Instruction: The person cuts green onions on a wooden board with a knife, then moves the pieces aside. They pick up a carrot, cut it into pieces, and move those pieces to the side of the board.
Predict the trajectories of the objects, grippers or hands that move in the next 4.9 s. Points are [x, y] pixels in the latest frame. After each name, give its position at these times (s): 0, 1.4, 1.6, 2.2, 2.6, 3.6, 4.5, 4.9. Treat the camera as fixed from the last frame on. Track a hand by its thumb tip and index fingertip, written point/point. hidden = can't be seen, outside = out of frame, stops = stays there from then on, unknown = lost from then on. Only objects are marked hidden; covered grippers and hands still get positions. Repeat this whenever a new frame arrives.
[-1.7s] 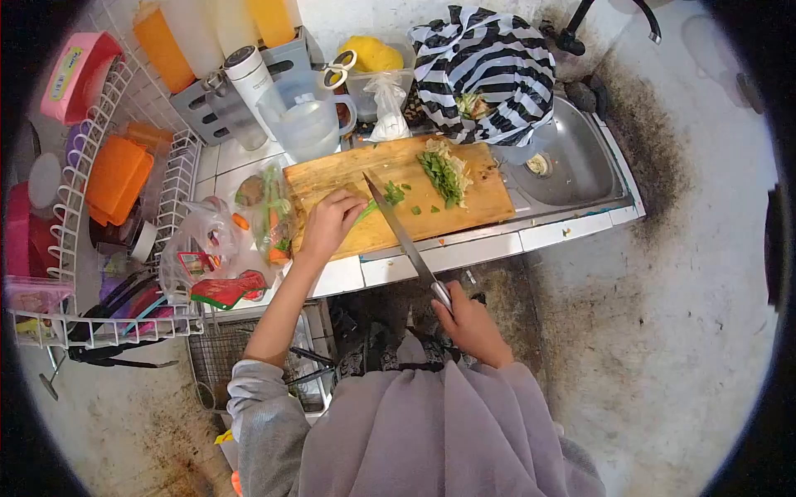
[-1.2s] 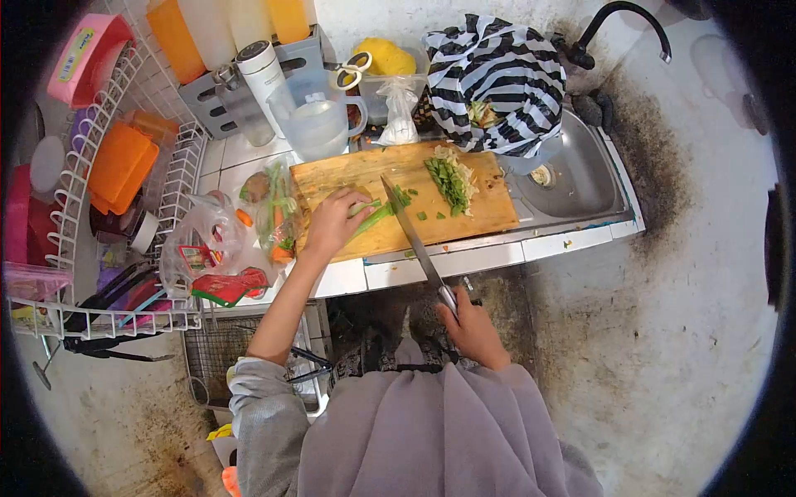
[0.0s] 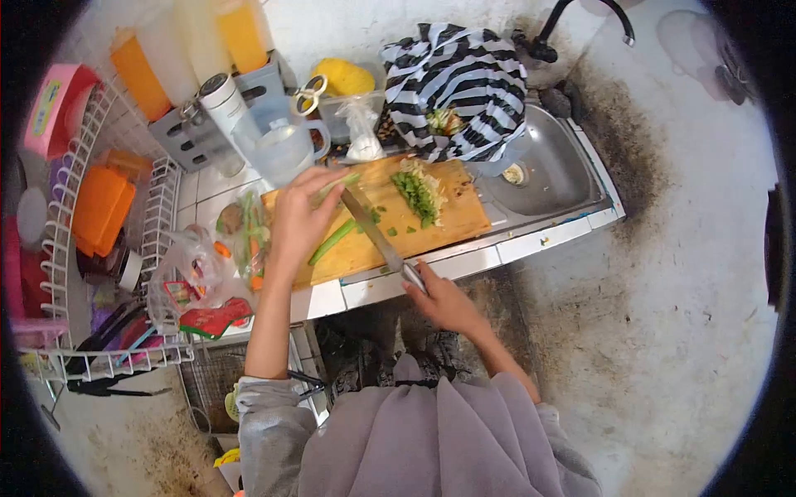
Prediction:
long kitchen knife: [379, 240] [376, 250] [365, 241] [380, 253] [369, 235] [360, 243] stops
pale green onion scrap: [341, 184] [437, 130] stops
left hand: [338, 186]/[345, 173] [340, 237]/[339, 228] [338, 238]/[338, 227] [340, 238]/[336, 228] [338, 239]/[337, 232] [337, 234]/[324, 212] [334, 241]/[319, 221] [330, 245]/[315, 220]
right hand: [407, 285]/[419, 274] [409, 300]/[420, 285] [397, 286]/[409, 273] [415, 300]/[427, 287] [402, 281]/[415, 266] [389, 288]/[402, 273] [382, 289]/[397, 277] [390, 293]/[405, 282]

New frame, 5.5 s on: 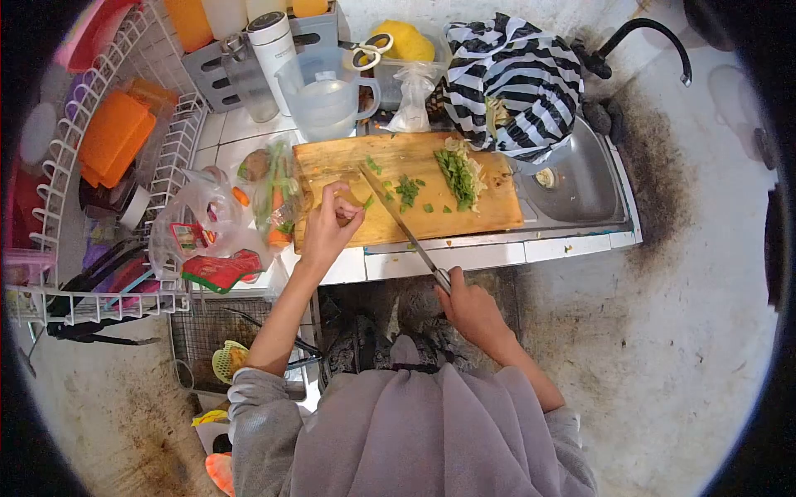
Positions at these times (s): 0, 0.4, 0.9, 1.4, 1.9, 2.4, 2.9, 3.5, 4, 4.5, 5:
long kitchen knife: [405, 231] [411, 225] [394, 205] [402, 223] [395, 208] [382, 206] [387, 221] [390, 224] [375, 215] [378, 225] [372, 210]
left hand: [359, 212]/[345, 186] [374, 199]/[357, 166] [372, 202]/[366, 172] [368, 204]/[363, 174] [362, 208]/[362, 180] [362, 208]/[360, 184] [359, 210]/[348, 189] [355, 213]/[341, 194] [354, 215]/[344, 198] [347, 216]/[335, 194] [347, 218]/[336, 199]
right hand: [437, 290]/[453, 280] [439, 284]/[455, 276] [416, 258]/[432, 245] [430, 280]/[445, 271] [420, 263]/[437, 251] [403, 260]/[422, 248] [414, 279]/[430, 270] [417, 282]/[435, 273] [400, 273]/[417, 260] [404, 286]/[421, 276] [397, 269]/[415, 255]

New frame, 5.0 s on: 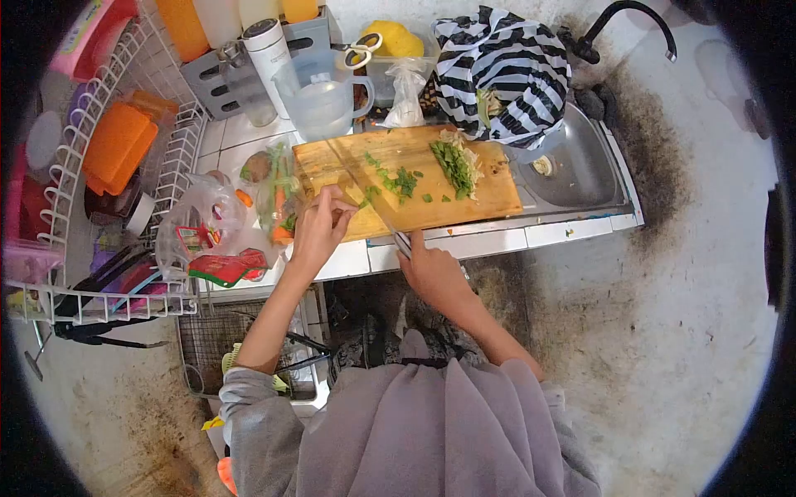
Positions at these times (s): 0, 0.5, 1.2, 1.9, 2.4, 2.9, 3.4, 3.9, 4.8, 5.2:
long kitchen knife: [372, 201] [370, 220] [397, 214] [449, 198] [399, 209] [458, 196] [429, 204] [460, 198] [428, 223] [450, 199]
green onion stalks: [361, 205] [358, 206] [374, 189] hidden hidden hidden hidden hidden hidden hidden
left hand: [348, 211]/[337, 193] [347, 211]/[332, 193] [360, 199]/[354, 180] [342, 211]/[332, 194] [343, 213]/[335, 199] [344, 214]/[339, 201] [344, 216]/[336, 204] [344, 218]/[338, 206] stops
right hand: [400, 257]/[417, 243] [401, 278]/[417, 267] [419, 267]/[433, 260] [459, 248]/[471, 250] [422, 258]/[436, 256] [471, 248]/[485, 246] [458, 263]/[468, 256] [476, 252]/[487, 240] [459, 273]/[460, 251] [468, 249]/[474, 228]

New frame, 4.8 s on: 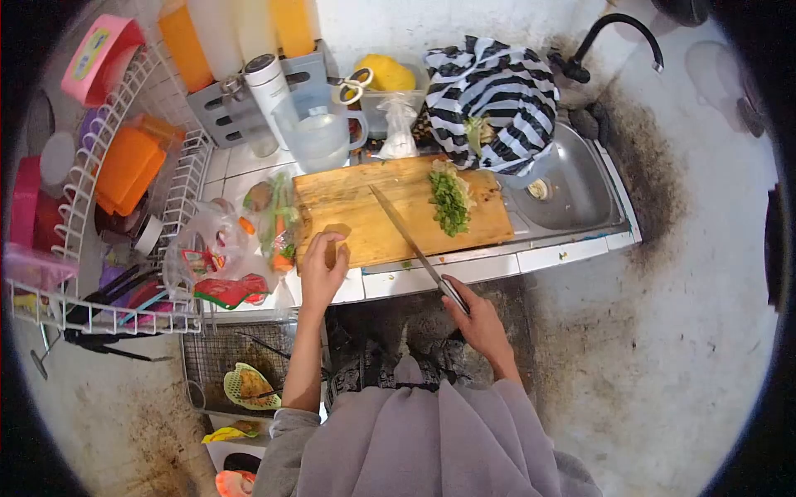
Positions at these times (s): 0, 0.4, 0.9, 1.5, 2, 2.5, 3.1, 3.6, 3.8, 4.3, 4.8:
long kitchen knife: [418, 252] [439, 229] [437, 232] [435, 216] [444, 215] [453, 236] [429, 251] [415, 250] [413, 250] [407, 246] [401, 232]
short carrot piece: [246, 225] [246, 225] hidden hidden hidden [386, 225] stops
left hand: [342, 248]/[338, 239] [341, 248]/[336, 239] [259, 228]/[243, 207] [246, 223]/[238, 204] [241, 197]/[221, 177] [391, 247]/[393, 211] [388, 235]/[378, 216] stops
right hand: [447, 299]/[449, 278] [457, 277]/[463, 256] [458, 278]/[463, 256] [467, 272]/[462, 252] [472, 277]/[468, 256] [475, 293]/[473, 283] [454, 315]/[458, 298] [441, 316]/[446, 292] [440, 313]/[443, 290] [435, 307]/[441, 284] [427, 286]/[440, 269]

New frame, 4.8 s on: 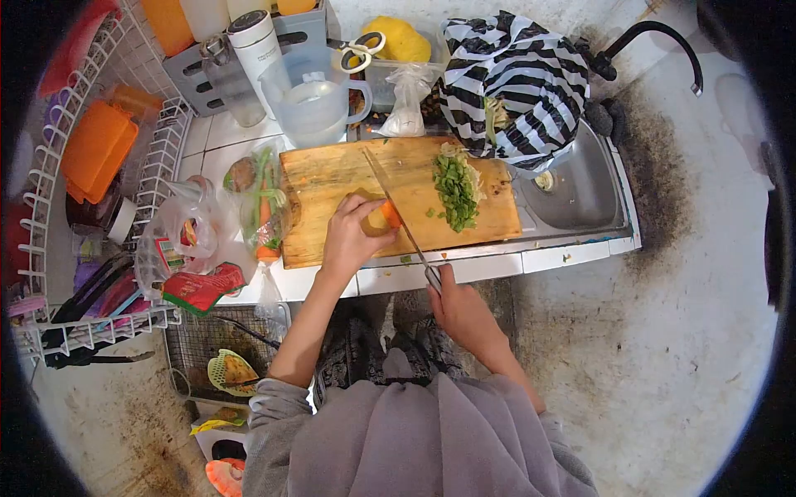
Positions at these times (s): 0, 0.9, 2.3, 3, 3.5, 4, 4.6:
long kitchen knife: [404, 226] [400, 213] [411, 229] [421, 226] [425, 235] stops
left hand: [390, 234]/[383, 202] [395, 236]/[383, 209] [434, 163]/[428, 146] [389, 188]/[386, 168] [397, 163]/[405, 145] [439, 166]/[443, 152] [445, 161]/[449, 153]
right hand: [429, 290]/[444, 271] [429, 269]/[443, 256] [445, 291]/[459, 278] [450, 285]/[455, 281] [453, 288]/[464, 281] [447, 288]/[460, 281] [444, 287]/[458, 280]

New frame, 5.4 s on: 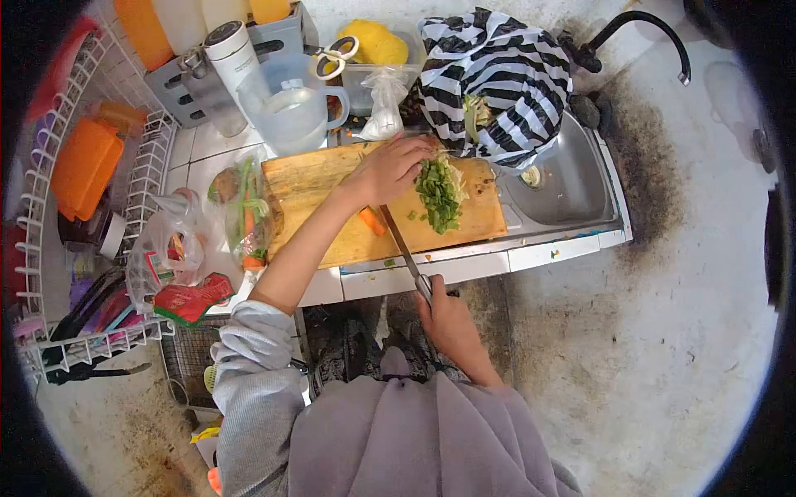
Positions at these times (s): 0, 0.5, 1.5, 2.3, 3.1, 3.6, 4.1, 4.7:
right hand: [418, 297]/[433, 288] [420, 294]/[434, 283] [411, 298]/[427, 286] [424, 295]/[439, 280] [428, 291]/[440, 279] [423, 294]/[435, 281] [424, 292]/[438, 280] [433, 284]/[446, 270]

